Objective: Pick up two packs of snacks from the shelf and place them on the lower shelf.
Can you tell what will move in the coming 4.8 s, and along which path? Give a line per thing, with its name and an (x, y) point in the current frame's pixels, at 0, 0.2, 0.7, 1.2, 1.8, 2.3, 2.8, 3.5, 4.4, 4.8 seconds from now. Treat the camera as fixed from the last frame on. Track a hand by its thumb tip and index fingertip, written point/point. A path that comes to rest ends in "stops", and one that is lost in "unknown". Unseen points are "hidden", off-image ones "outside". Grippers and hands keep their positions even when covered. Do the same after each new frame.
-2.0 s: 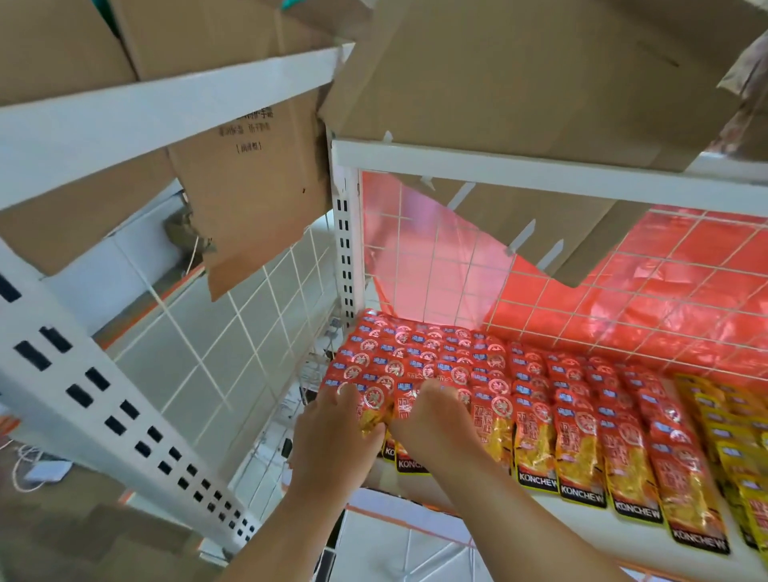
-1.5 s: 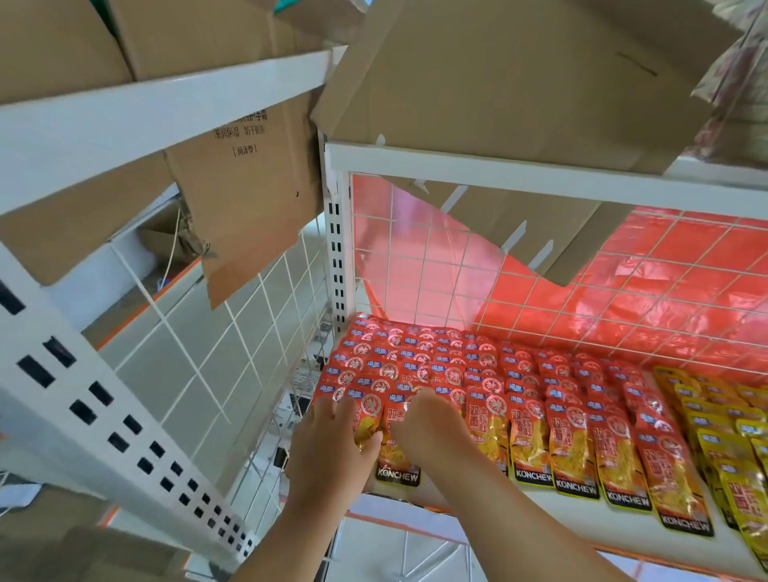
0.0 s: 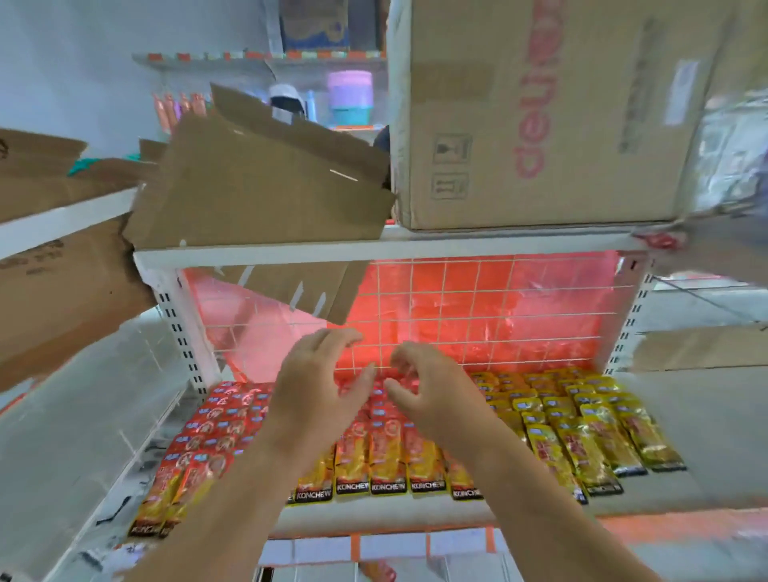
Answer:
left hand: (369, 368)/(362, 339) (535, 338)/(522, 306) outside outside outside outside outside outside outside outside
right hand: (386, 384)/(388, 371) (544, 364)/(541, 338) outside outside outside outside outside outside outside outside

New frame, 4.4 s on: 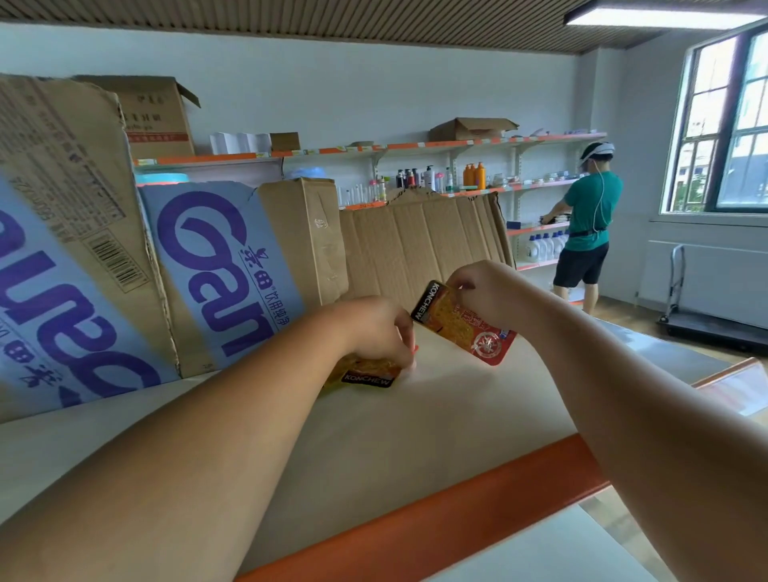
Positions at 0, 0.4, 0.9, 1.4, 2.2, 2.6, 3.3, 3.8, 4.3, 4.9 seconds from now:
red and gold snack pack: (376, 370) (376, 372) (373, 371) (372, 372) (362, 347) (245, 328) hidden hidden hidden hidden
red and gold snack pack: (464, 324) (474, 360) (463, 358) (495, 371) (489, 367) (307, 328) hidden hidden hidden hidden
left hand: (415, 368)/(407, 353) (415, 369)/(392, 346) (408, 373)/(384, 346) (405, 377)/(381, 353) (390, 351)/(388, 323) (224, 377)/(229, 320) unknown
right hand: (459, 292)/(444, 288) (447, 343)/(453, 344) (468, 371)/(455, 350) (424, 339)/(435, 341) (467, 385)/(471, 350) (331, 355)/(332, 332) unknown

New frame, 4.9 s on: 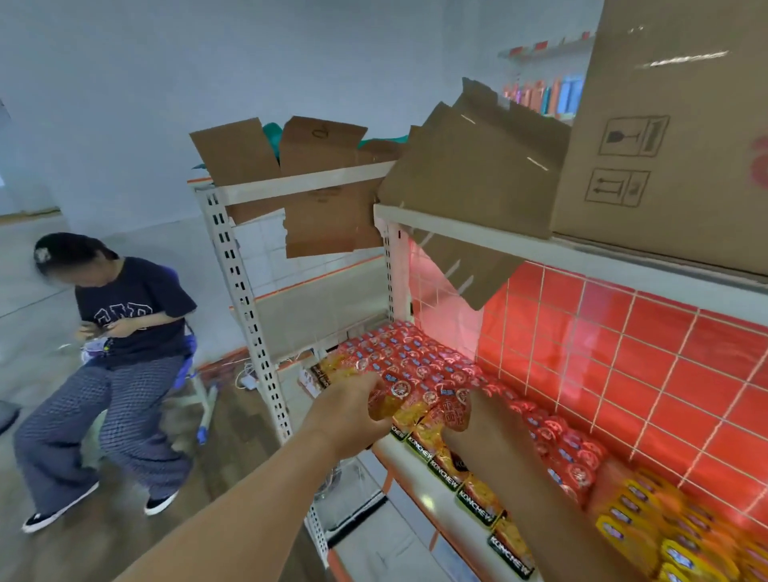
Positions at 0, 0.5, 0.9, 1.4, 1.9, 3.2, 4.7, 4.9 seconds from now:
red and gold snack pack: (455, 410) (407, 402) (398, 398) (392, 411) (391, 415) hidden hidden hidden
left hand: (395, 418)/(386, 382) (387, 396)/(380, 389) stops
right hand: (444, 425)/(465, 414) (401, 412)/(420, 417) (390, 402)/(412, 411) (387, 411)/(416, 412) (390, 421)/(412, 415) unknown

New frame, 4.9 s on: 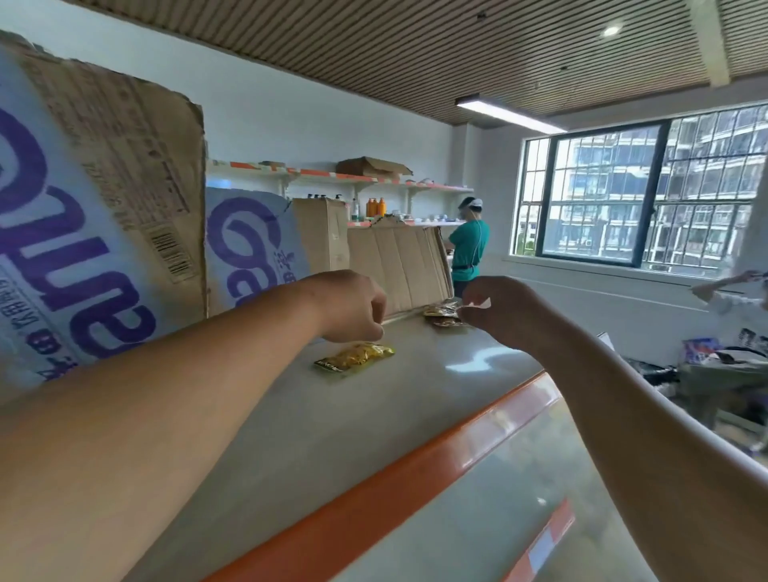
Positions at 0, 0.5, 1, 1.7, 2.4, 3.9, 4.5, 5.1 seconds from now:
red and gold snack pack: (444, 322) (444, 322) (445, 319) (450, 337) (451, 341) (428, 350) (427, 306) (370, 444)
red and gold snack pack: hidden (456, 307) hidden hidden (433, 321) (434, 321) (429, 285) (409, 339)
left hand: (378, 328)/(380, 329) (390, 337)/(380, 330) (383, 359)/(378, 341) (383, 363)/(374, 345) (427, 344)/(450, 325) (442, 359)/(428, 333) (429, 331)/(427, 294) (388, 502)/(353, 416)
right hand: (455, 308)/(462, 305) (447, 287)/(449, 284) (432, 317)/(420, 313) (426, 321)/(428, 323) (438, 314)/(423, 309) (433, 328)/(427, 313) (432, 299)/(426, 284) (410, 380)/(395, 335)

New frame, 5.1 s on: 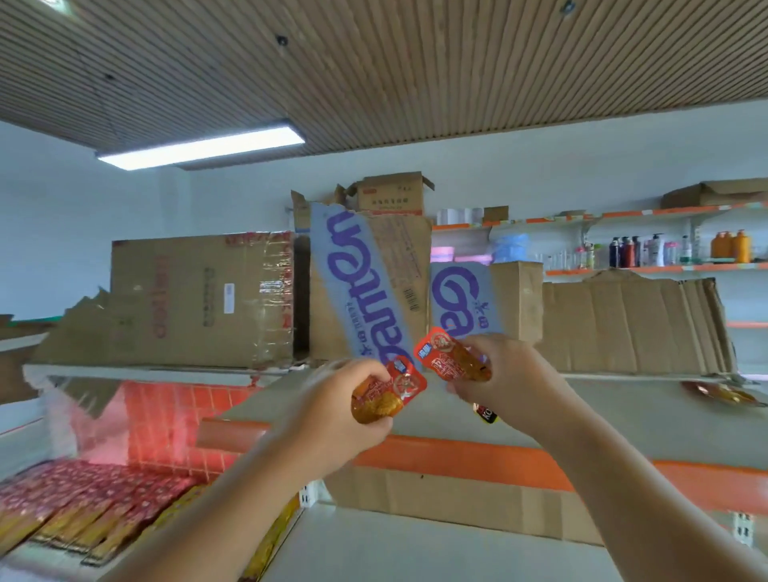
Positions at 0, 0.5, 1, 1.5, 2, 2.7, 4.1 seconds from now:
red and gold snack pack: (386, 392) (65, 441) (25, 425) (11, 435) outside outside (58, 519)
red and gold snack pack: (456, 364) (196, 396) (114, 387) (82, 413) (40, 447) outside (64, 527)
left hand: (391, 424)/(389, 381) (97, 480)/(84, 424) (45, 446)/(30, 410) (34, 447)/(12, 424) outside outside (61, 526)/(78, 489)
right hand: (446, 386)/(454, 360) (176, 423)/(197, 376) (94, 408)/(121, 378) (62, 427)/(89, 403) (19, 462)/(52, 433) outside/(18, 450) (46, 522)/(82, 521)

